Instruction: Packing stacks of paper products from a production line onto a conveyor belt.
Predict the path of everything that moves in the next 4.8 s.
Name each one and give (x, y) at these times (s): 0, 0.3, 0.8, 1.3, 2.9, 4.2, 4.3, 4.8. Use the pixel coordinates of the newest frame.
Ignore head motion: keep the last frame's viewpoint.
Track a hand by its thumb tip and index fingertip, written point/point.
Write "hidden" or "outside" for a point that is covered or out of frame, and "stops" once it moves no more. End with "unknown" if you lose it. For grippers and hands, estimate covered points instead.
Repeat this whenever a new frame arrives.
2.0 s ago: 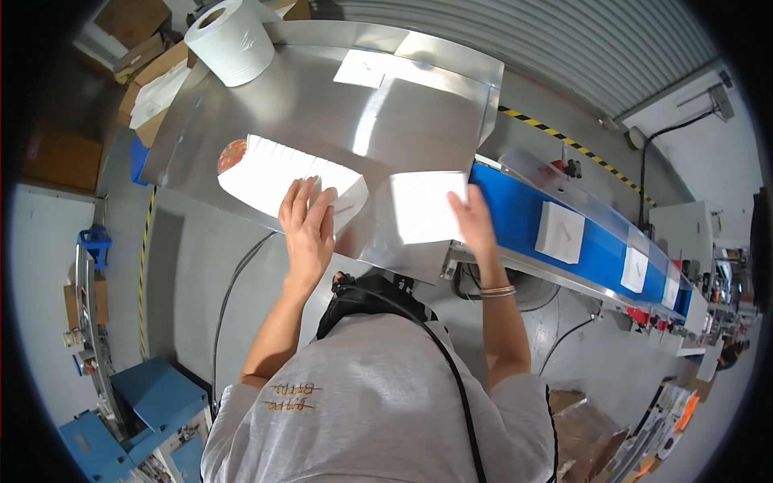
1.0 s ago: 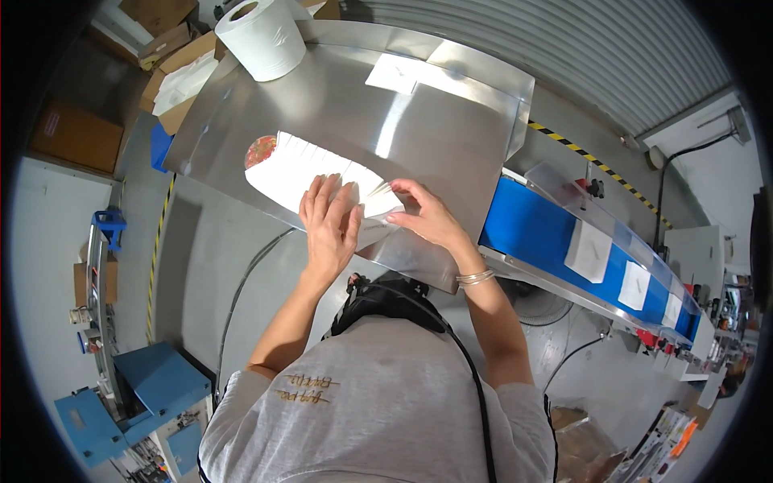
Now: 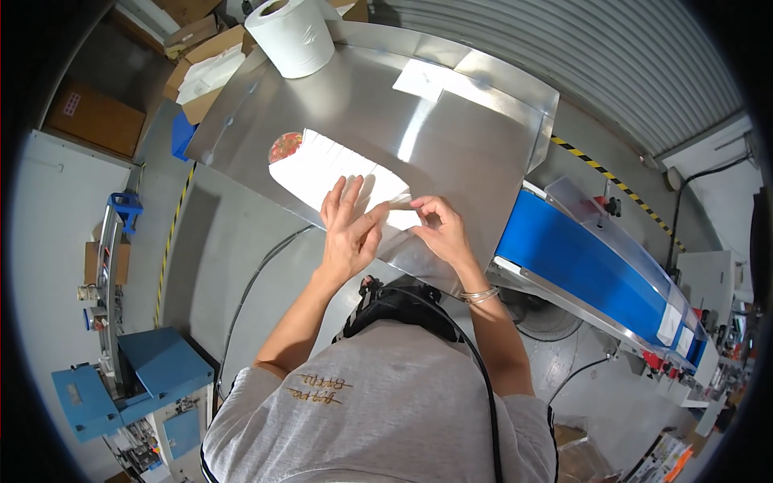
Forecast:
white paper stack: (402, 220) (485, 231) (610, 278) (610, 278) (610, 278) hidden hidden hidden
white paper stack: hidden hidden (399, 206) (543, 234) (671, 331) hidden hidden hidden
white paper stack: hidden hidden hidden hidden (537, 228) (638, 298) stops
left hand: (371, 226)/(386, 210) (379, 214)/(379, 195) (377, 218)/(382, 203) (358, 207)/(363, 188) (343, 195)/(347, 174) (331, 192)/(340, 177) (330, 195)/(340, 180) (321, 187)/(326, 168)
right hand: (412, 223)/(421, 212) (509, 227)/(519, 218) (449, 224)/(459, 190) (559, 223)/(572, 225) (558, 238)/(563, 233) (580, 238)/(605, 241) (516, 210)/(538, 195) (498, 204)/(493, 206)

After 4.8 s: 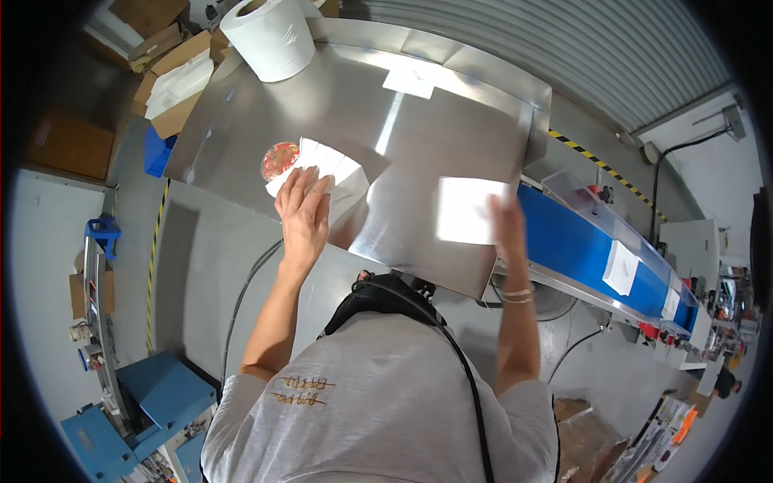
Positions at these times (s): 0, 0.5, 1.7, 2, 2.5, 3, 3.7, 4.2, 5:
row of white folded paper stacks: (324, 179) (324, 179) (387, 185) (442, 211) (440, 210) (441, 209) (438, 210) (440, 204) (437, 210)
white paper stack: (471, 211) (676, 308) (676, 308) (676, 308) (676, 308) hidden hidden hidden hidden
white paper stack: hidden hidden (491, 248) (483, 266) (488, 252) (496, 242) (496, 244) (500, 250) (679, 309)
left hand: (324, 199)/(328, 180) (327, 202)/(333, 185) (375, 199)/(363, 175) (433, 238)/(427, 205) (425, 247)/(453, 226) (453, 261)/(454, 225) (439, 257)/(456, 232) (439, 253)/(451, 227) (428, 241)/(440, 225)
right hand: (498, 201)/(492, 203) (393, 196)/(398, 168) (499, 241)/(498, 231) (471, 242)/(466, 230) (465, 231)/(465, 213) (463, 231)/(470, 210) (463, 233)/(472, 211) (466, 239)/(469, 215) (484, 231)/(494, 198)

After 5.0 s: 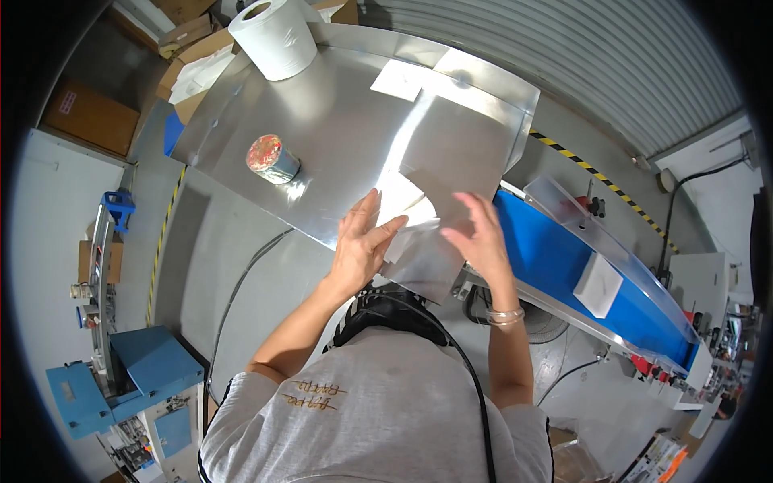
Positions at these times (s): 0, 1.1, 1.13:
row of white folded paper stacks: (403, 205) (393, 191) (393, 188)
left hand: (390, 235)/(401, 219) (387, 223)/(396, 207) (383, 221)/(392, 205)
right hand: (452, 231)/(463, 197) (428, 220)/(431, 195) (435, 218)/(439, 199)

